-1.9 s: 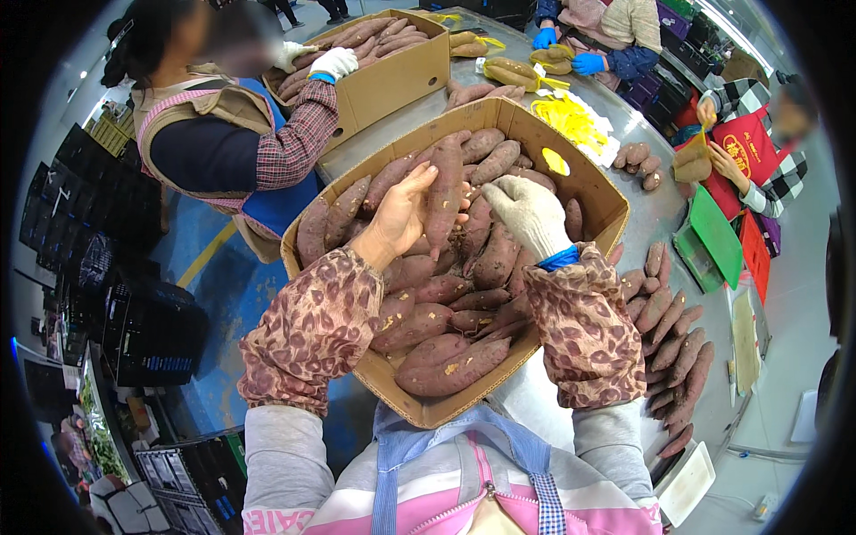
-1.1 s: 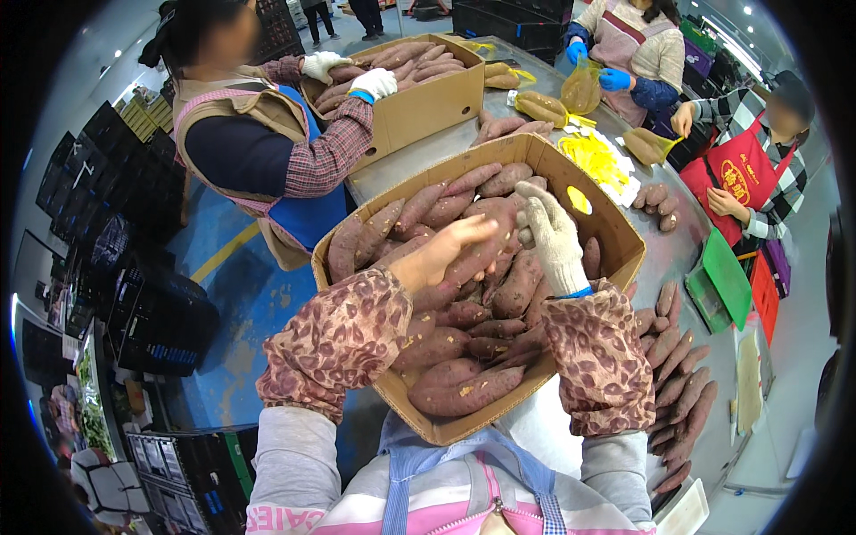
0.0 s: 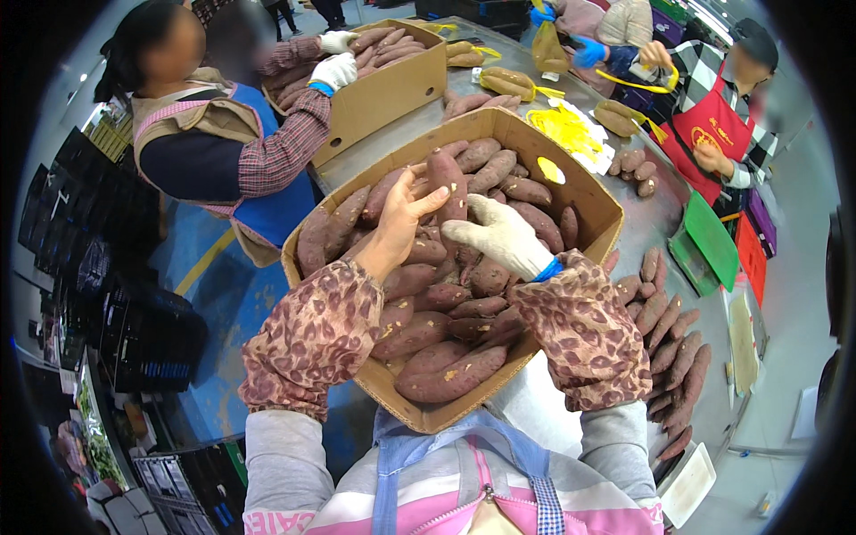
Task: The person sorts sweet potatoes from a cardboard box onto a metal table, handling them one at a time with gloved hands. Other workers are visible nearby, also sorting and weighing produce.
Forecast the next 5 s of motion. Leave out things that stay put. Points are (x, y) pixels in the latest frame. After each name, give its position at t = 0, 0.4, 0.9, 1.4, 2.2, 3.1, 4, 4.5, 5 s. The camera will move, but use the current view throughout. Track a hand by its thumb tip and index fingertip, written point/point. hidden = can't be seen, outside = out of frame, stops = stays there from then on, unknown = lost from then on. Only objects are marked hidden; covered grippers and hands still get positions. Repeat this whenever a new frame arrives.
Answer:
long reddish sweet potato: (448, 190) (589, 160) (617, 275) hidden hidden hidden hidden hidden hidden
long greyish-purple sweet potato: (492, 170) (492, 170) (492, 170) (492, 170) (485, 165) (463, 210) (461, 194) (453, 210) (442, 206)
left hand: (440, 187)/(436, 166) (424, 178)/(433, 167) (452, 216)/(454, 205) (458, 216)/(462, 209) (451, 196)/(440, 177) (465, 241)/(447, 173) (442, 179)/(411, 151) (455, 198)/(471, 198) (439, 180)/(460, 185)
right hand: (446, 226)/(458, 211) (572, 187)/(561, 180) (611, 257)/(606, 268) (585, 175)/(591, 166) (486, 171)/(491, 160) (478, 192)/(456, 184) (489, 184)/(481, 177) (503, 169)/(484, 165) (498, 165)/(481, 165)

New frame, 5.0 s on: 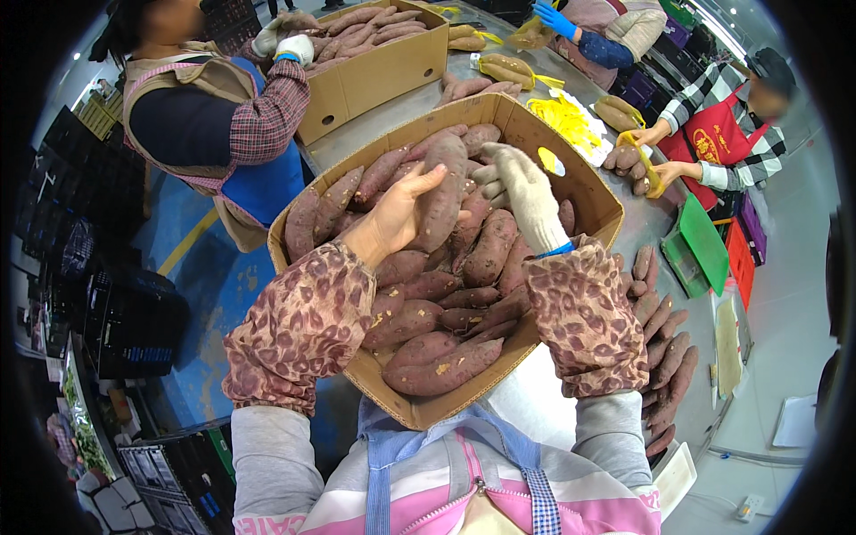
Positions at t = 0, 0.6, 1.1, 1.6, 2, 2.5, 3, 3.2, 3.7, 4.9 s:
long greyish-purple sweet potato: (441, 191) (514, 165) (641, 252) (629, 268) hidden hidden hidden hidden hidden hidden
smooth purple sweet potato: (566, 215) (566, 215) (566, 215) (566, 215) (566, 215) (557, 216) (545, 217) (487, 228) (461, 187) (446, 179)
left hand: (440, 163)/(461, 170) (414, 151)/(450, 160) (439, 168)/(458, 181) (454, 182)/(469, 201) (450, 175)/(463, 199) (459, 193)/(466, 202) (475, 226)/(464, 205) (488, 257)/(485, 201) (470, 208)/(459, 181) (441, 167)/(445, 162)
right hand: (503, 152)/(484, 151) (508, 178)/(501, 170) (633, 247)/(638, 259) (632, 256)/(637, 265) (580, 168)/(581, 161) (566, 231)/(567, 222) (558, 220)/(576, 206) (507, 233)/(516, 214) (493, 160)/(494, 186) (476, 171)/(468, 202)

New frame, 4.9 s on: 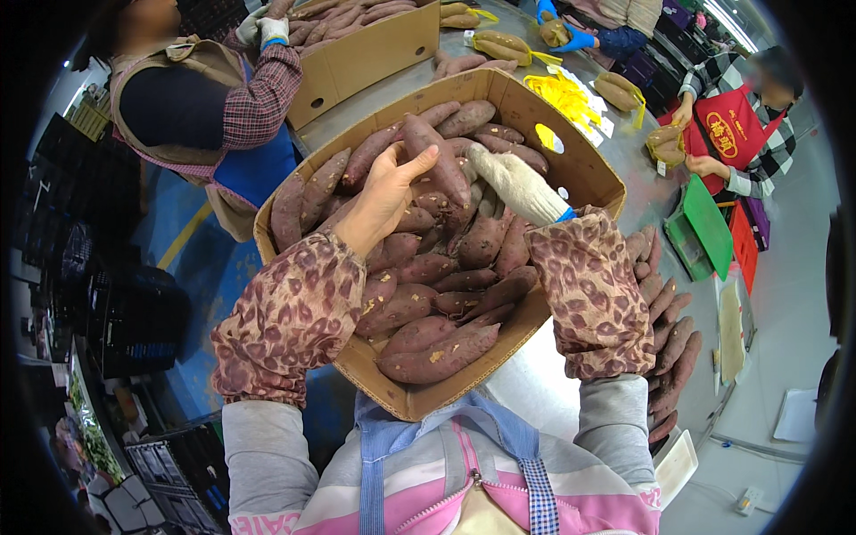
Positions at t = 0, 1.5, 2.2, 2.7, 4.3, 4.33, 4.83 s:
smooth purple sweet potato: (436, 159) (422, 150) (438, 148) (656, 247) hidden hidden hidden
left hand: (430, 147)/(436, 141) (395, 158)/(399, 120) (410, 155)/(418, 124) (434, 169)/(444, 149) (466, 193)/(469, 180) (466, 193)/(469, 180) (449, 172)/(448, 166)
right hand: (468, 150)/(461, 182) (449, 183)/(463, 127) (454, 179)/(460, 137) (654, 239)/(669, 245) (512, 168)/(526, 146) (514, 170)/(526, 149) (492, 159)/(502, 153)

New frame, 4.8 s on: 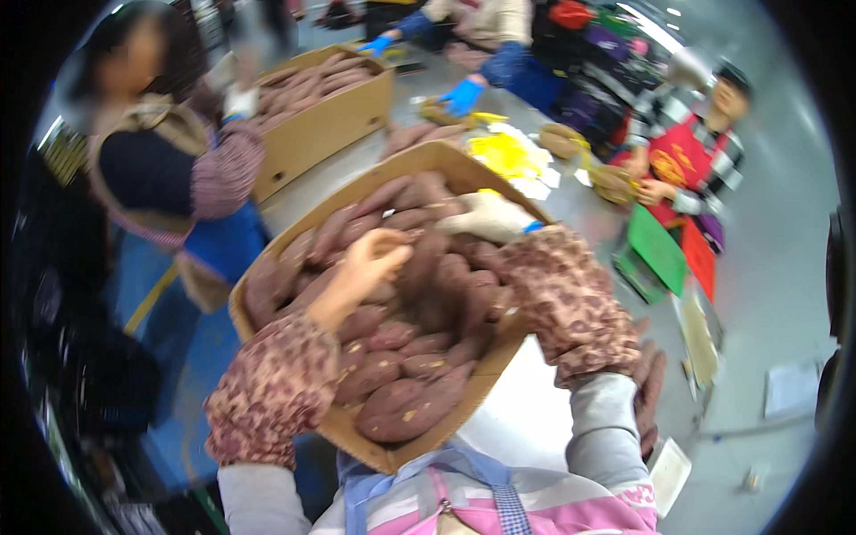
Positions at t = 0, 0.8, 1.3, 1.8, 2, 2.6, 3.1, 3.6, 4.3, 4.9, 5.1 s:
tapered purple sweet potato: (452, 214) (398, 237) (398, 259) (365, 233) (372, 231) (359, 226) (353, 230) (384, 262) (368, 224) stops
left hand: (406, 247)/(404, 240) (407, 268)/(400, 247) (411, 264)/(400, 254) (363, 215)/(370, 223) (361, 215)/(375, 221) (352, 211)/(363, 217) (355, 215)/(357, 216) (381, 282)/(383, 246) (340, 200)/(348, 193) (324, 193)/(340, 200) (319, 195)/(337, 202)
right hand: (443, 230)/(453, 222) (404, 248)/(411, 234) (432, 204)/(423, 205) (444, 198)/(437, 199) (422, 219)/(414, 226) (390, 277)/(406, 253) (398, 272)/(396, 256) (409, 276)/(397, 243) (394, 265)/(413, 242) stops

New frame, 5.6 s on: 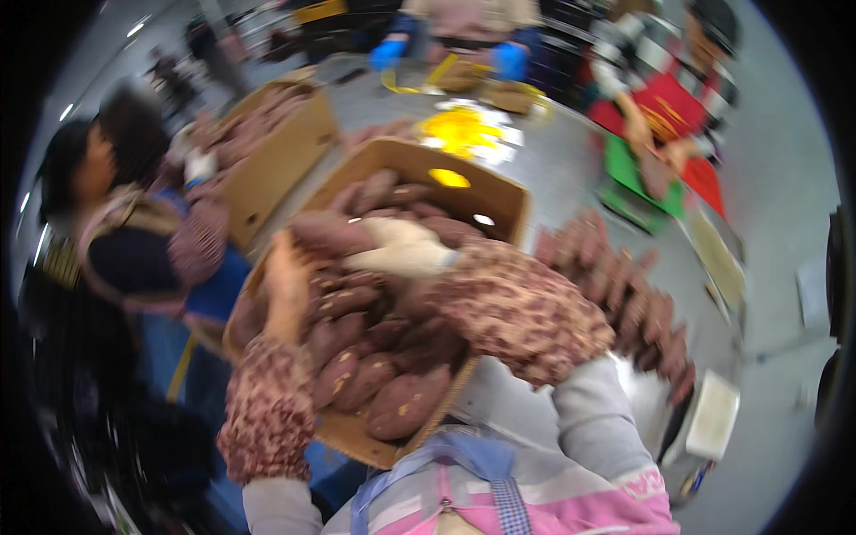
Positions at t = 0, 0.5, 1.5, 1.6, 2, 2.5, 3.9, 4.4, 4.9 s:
tapered purple sweet potato: (332, 233) (335, 242) (327, 238) (327, 238) (326, 243) (335, 258) (556, 244) stops
left hand: (275, 232)/(304, 230) (308, 227)/(320, 230) (305, 241)/(301, 219) (307, 244)/(301, 216) (311, 237)/(296, 214) (313, 250)/(314, 221) (364, 316)/(366, 299) (363, 318)/(365, 301) (357, 301)/(358, 290)
right hand: (352, 267)/(355, 247) (356, 273)/(360, 234) (360, 254)/(358, 223) (360, 257)/(361, 238) (381, 214)/(375, 216) (359, 288)/(373, 271) (546, 259)/(561, 264) (567, 275)/(569, 269) (529, 334)/(520, 327)

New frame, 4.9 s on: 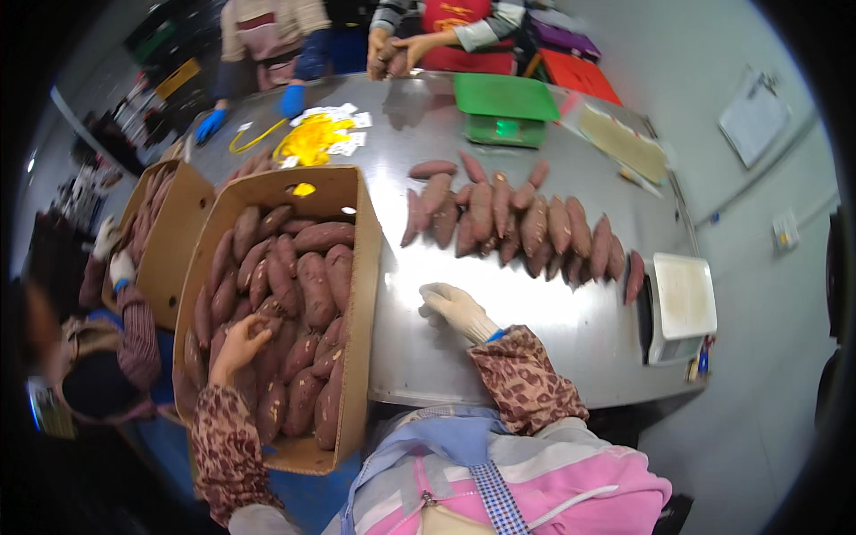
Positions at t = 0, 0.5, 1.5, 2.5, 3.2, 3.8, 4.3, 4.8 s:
plump pointed reddish sweet potato: (282, 284) (282, 284) (288, 294) (212, 294) (190, 310) (210, 249) (195, 272) (203, 291)
left hand: (269, 333)/(268, 322) (295, 319)/(292, 307) (216, 276)/(213, 267) (246, 295)/(230, 277) (185, 288)/(209, 273) (170, 294)/(197, 275) (210, 282)/(222, 273) (237, 292)/(211, 283)
right hand: (431, 296)/(426, 293) (205, 319)/(183, 268) (280, 283)/(284, 262) (206, 262)/(211, 250) (226, 241)/(235, 234) (219, 210)/(215, 230) (211, 240)/(215, 248) (205, 238)/(213, 243)

